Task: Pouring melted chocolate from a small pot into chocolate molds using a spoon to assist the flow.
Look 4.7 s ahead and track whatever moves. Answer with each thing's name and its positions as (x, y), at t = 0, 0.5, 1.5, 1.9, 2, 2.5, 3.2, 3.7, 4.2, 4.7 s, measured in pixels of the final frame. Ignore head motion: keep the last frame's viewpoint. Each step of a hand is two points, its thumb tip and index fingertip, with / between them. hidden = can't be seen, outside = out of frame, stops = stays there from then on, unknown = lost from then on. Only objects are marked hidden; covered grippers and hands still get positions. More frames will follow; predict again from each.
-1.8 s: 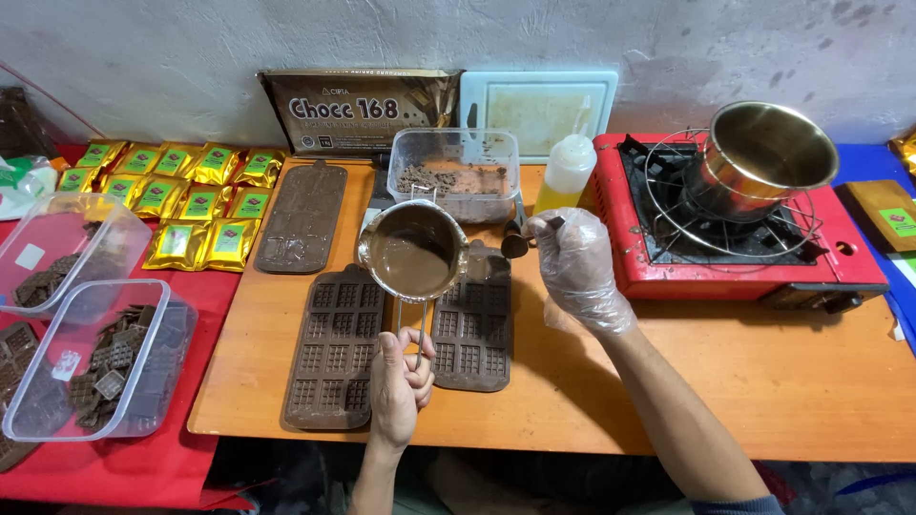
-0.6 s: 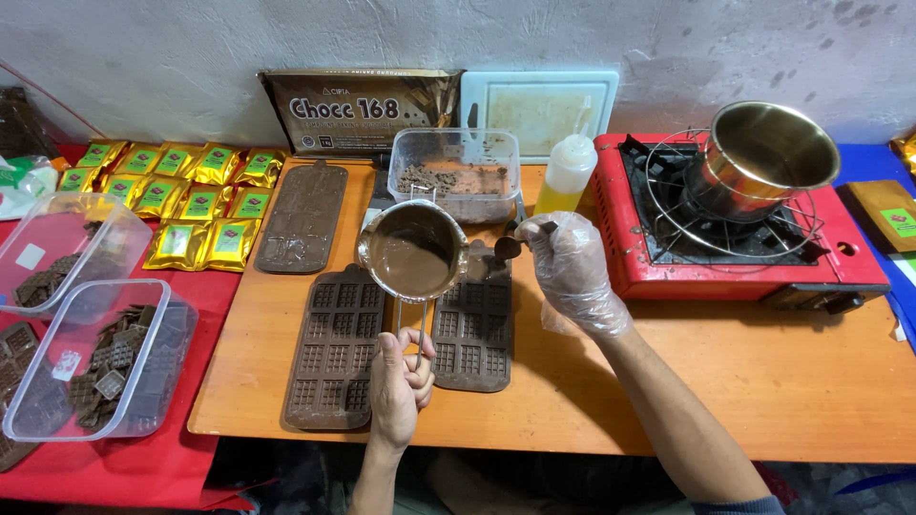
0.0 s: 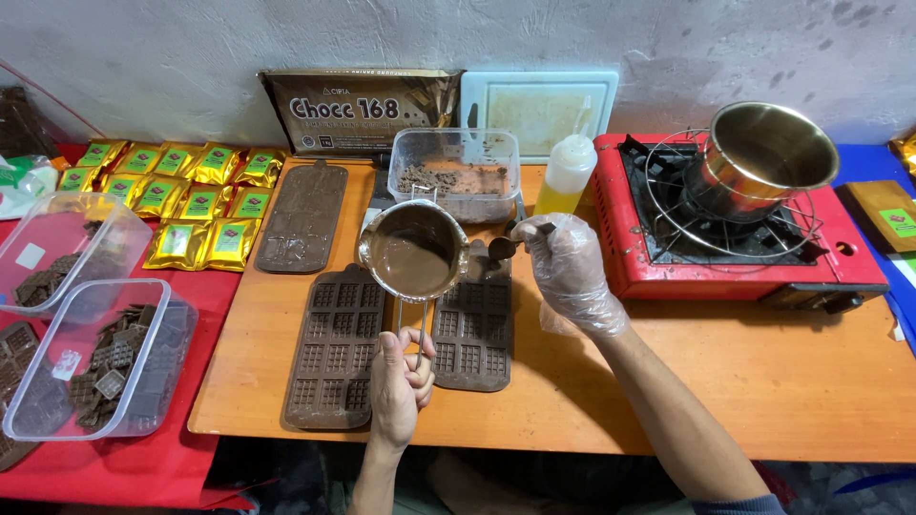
chocolate-coated metal spoon: (518, 240) (517, 240) (539, 217) (500, 246) (489, 250) (472, 260) (467, 258) (467, 262) (465, 273) (470, 267)
right hand: (524, 224)/(518, 233) (524, 223)/(515, 234) (586, 192)/(562, 205) (530, 227)/(511, 236) (515, 243)/(503, 248) (492, 265)/(487, 262) (497, 248)/(484, 257) (497, 254)/(481, 255) (493, 260)/(484, 270) (500, 249)/(485, 256)

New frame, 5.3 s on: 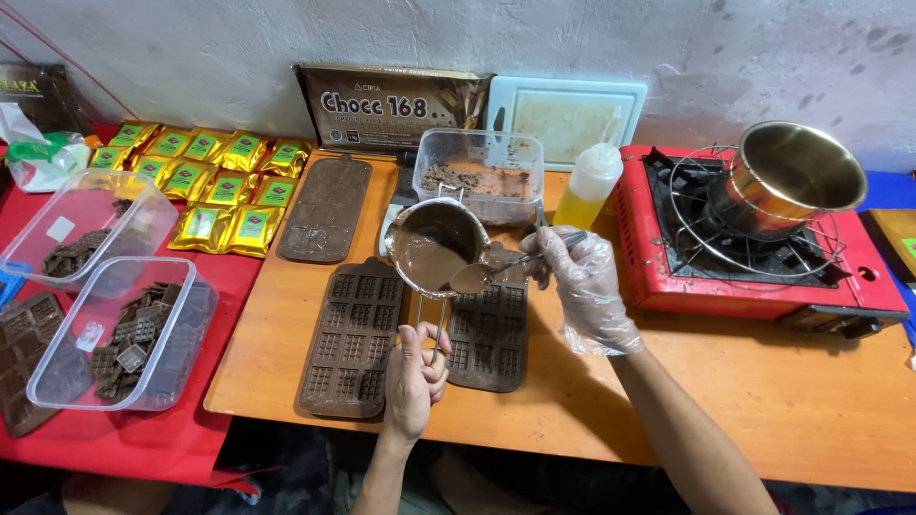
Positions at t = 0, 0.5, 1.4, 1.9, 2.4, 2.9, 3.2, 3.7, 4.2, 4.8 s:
chocolate-coated metal spoon: (504, 265) (561, 233) (555, 237) (550, 238) (557, 238) (563, 238) (559, 243) (556, 246) (559, 247) (569, 238)
right hand: (540, 231)/(526, 248) (592, 203)/(575, 218) (579, 211)/(563, 223) (573, 215)/(557, 225) (581, 211)/(564, 226) (586, 210)/(569, 225) (581, 212)/(565, 232) (576, 214)/(561, 239) (580, 212)/(564, 239) (599, 204)/(578, 225)

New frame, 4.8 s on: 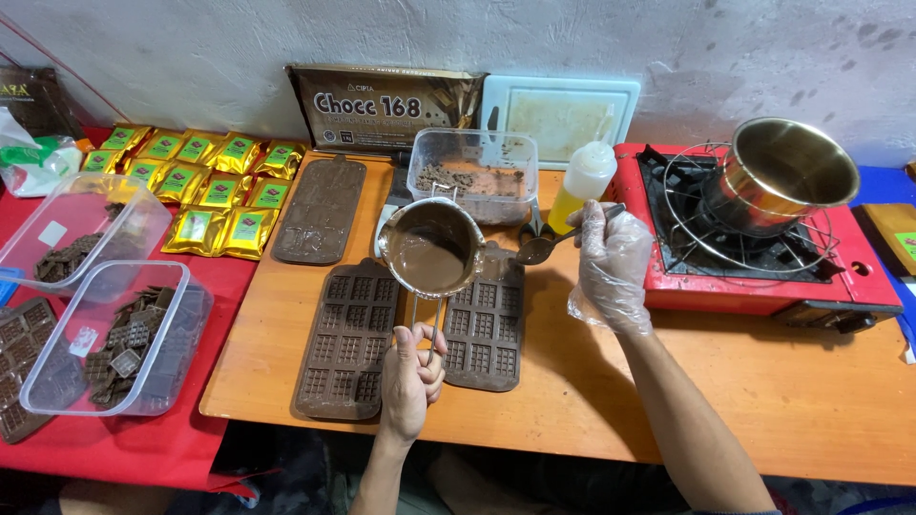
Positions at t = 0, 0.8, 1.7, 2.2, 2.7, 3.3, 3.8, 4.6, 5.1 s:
chocolate-coated metal spoon: (564, 236) (557, 221) (485, 267) (489, 266) (493, 255) (485, 267) (494, 268) (485, 271) (498, 279)
right hand: (593, 203)/(573, 223) (601, 195)/(583, 205) (516, 244)/(499, 257) (525, 238)/(512, 250) (532, 238)/(513, 246) (511, 254)/(497, 260) (518, 241)/(499, 261) (524, 237)/(513, 254) (533, 237)/(528, 246)

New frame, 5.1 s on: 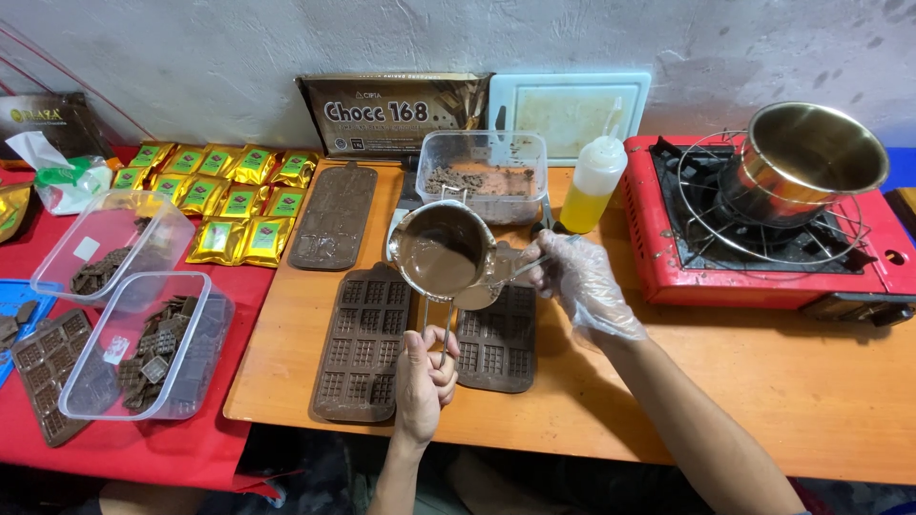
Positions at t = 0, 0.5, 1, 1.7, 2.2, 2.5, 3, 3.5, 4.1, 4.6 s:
chocolate-coated metal spoon: (508, 279) (545, 256) (515, 272) stops
right hand: (542, 235)/(538, 245) (586, 213)/(581, 227) (553, 225)/(543, 245) (540, 236)/(532, 253) stops

